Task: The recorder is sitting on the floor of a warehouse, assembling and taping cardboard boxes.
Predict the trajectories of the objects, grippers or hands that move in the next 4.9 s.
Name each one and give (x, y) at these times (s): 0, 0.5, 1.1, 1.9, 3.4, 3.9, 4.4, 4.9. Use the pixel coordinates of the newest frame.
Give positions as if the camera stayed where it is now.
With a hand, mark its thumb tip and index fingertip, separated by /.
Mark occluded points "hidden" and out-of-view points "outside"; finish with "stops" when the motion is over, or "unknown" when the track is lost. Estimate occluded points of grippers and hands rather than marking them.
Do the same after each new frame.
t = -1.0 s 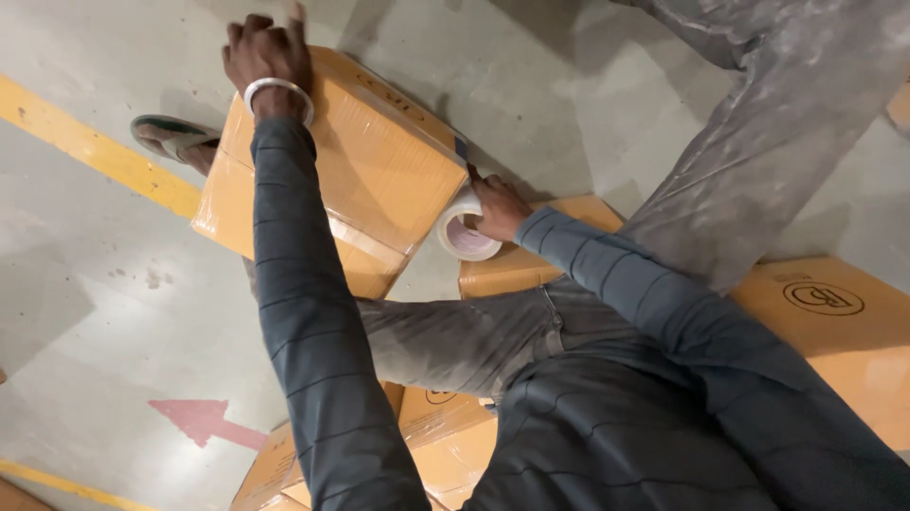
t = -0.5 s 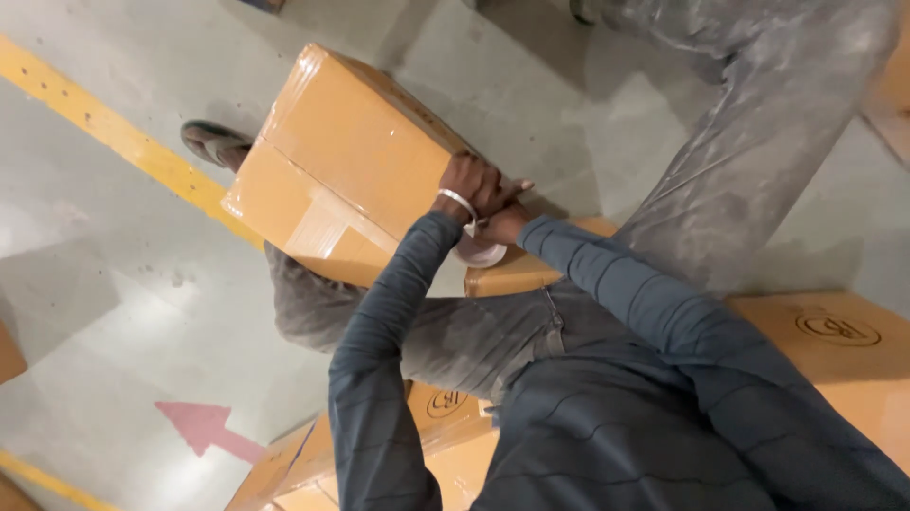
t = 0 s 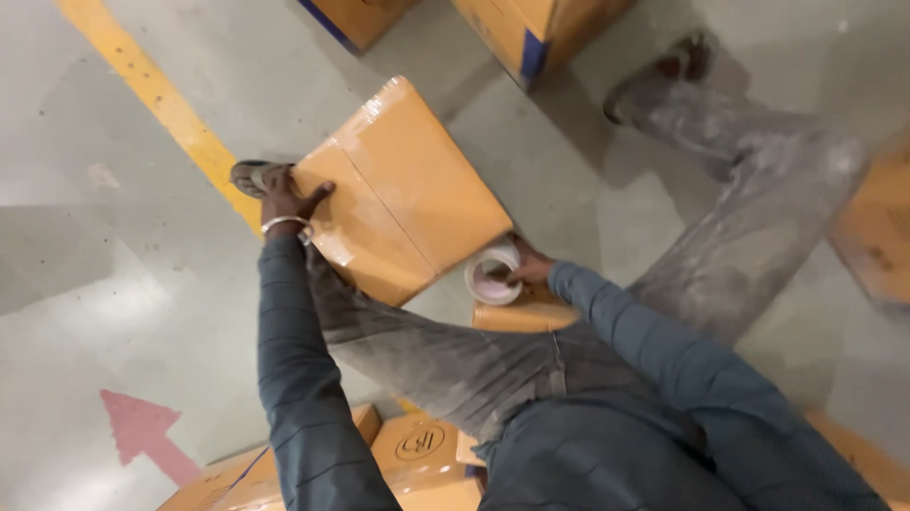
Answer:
taped brown cardboard box: (398, 192) (402, 183) (388, 239) (391, 237) (385, 214) (398, 215) (393, 214) (387, 222)
roll of clear tape: (493, 274) (516, 135) (382, 113) (492, 182) (517, 256) (525, 232) (373, 90) (363, 103)
left hand: (333, 189)/(289, 172) (347, 222)/(316, 245) (333, 109)/(322, 115) (339, 105)/(350, 131) (515, 222)/(506, 192) (329, 216)/(295, 216) (385, 260)/(367, 281) (317, 93)/(330, 120)
right hand: (506, 282)/(499, 240) (504, 132)/(509, 113) (388, 117)/(375, 82) (499, 172)/(491, 137) (521, 230)/(530, 205) (535, 217)/(537, 195) (381, 82)/(378, 62) (376, 101)/(370, 63)

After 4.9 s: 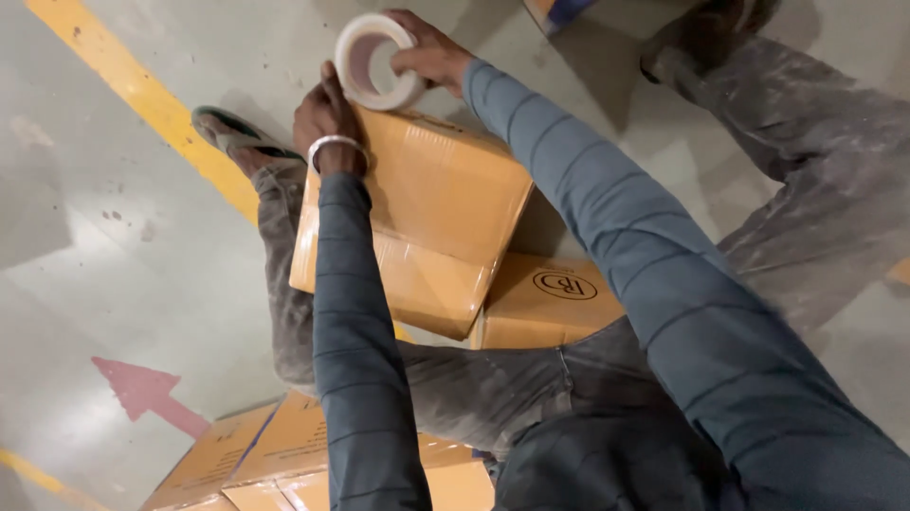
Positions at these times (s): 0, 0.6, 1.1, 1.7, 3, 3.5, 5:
taped brown cardboard box: (415, 220) (409, 208) (406, 202) (378, 215) (399, 195) (395, 203) (386, 193)
roll of clear tape: (380, 62) (574, 168) (551, 199) (542, 198) (345, 45) (407, 88) (516, 195)
left hand: (324, 57)/(337, 86) (312, 46)/(337, 82) (311, 35)/(332, 69) (536, 153)/(493, 162) (311, 124)/(291, 124) (289, 52)/(319, 91) (343, 43)/(316, 74)
right hand: (397, 62)/(387, 4) (583, 159)/(563, 133) (562, 186)/(549, 168) (549, 181)/(543, 168) (356, 48)/outside (414, 79)/(405, 42) (523, 181)/(515, 157)

